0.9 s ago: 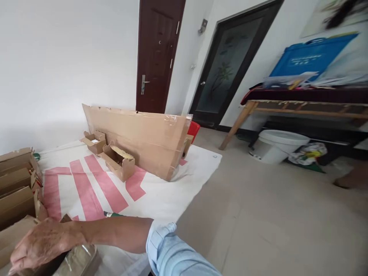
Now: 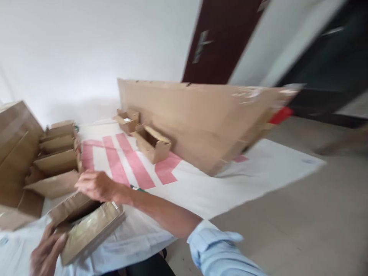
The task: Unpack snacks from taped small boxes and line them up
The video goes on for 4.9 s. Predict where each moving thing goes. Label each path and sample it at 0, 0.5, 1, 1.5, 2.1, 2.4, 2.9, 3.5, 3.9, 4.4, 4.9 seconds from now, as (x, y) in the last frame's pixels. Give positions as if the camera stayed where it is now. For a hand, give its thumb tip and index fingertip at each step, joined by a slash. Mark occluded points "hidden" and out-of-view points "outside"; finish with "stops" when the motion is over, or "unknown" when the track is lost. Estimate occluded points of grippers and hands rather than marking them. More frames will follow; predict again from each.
small taped cardboard box: (86, 225) (86, 231) (88, 239) (94, 237) (93, 235) (89, 240) (93, 240) (97, 249) (91, 246) stops
bunch of white Super Meal snack packets: hidden (91, 228) (91, 228) (91, 228) (91, 228) (86, 234) (91, 233) (76, 208) (62, 198) (43, 198) (54, 188)
left hand: (64, 234)/(69, 238) (63, 241)/(72, 238) (79, 251)/(69, 220) (82, 248)/(67, 218) (80, 274)/(61, 226) (80, 274)/(61, 228) outside/(61, 228) outside/(61, 229) (76, 226)/(58, 200) (57, 211)/(59, 193) (57, 210)/(57, 198)
right hand: (77, 192)/(77, 196) (106, 246)/(102, 241) (107, 239)/(106, 243) (112, 219)/(108, 214) (117, 203)/(112, 198) (96, 219)/(95, 219) (102, 214)/(108, 218) (88, 183)/(98, 186) (73, 174)/(80, 179) (53, 177)/(50, 178) (72, 178)/(74, 176)

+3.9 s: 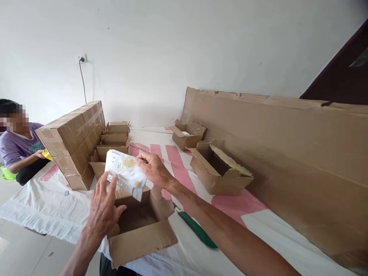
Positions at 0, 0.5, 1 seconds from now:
bunch of white Super Meal snack packets: (127, 173) (114, 167) (120, 164)
left hand: (121, 202)/(116, 175) (116, 182)/(116, 170) (116, 181)/(114, 173)
right hand: (134, 160)/(137, 166) (123, 155)/(119, 156) (133, 163)/(131, 162)

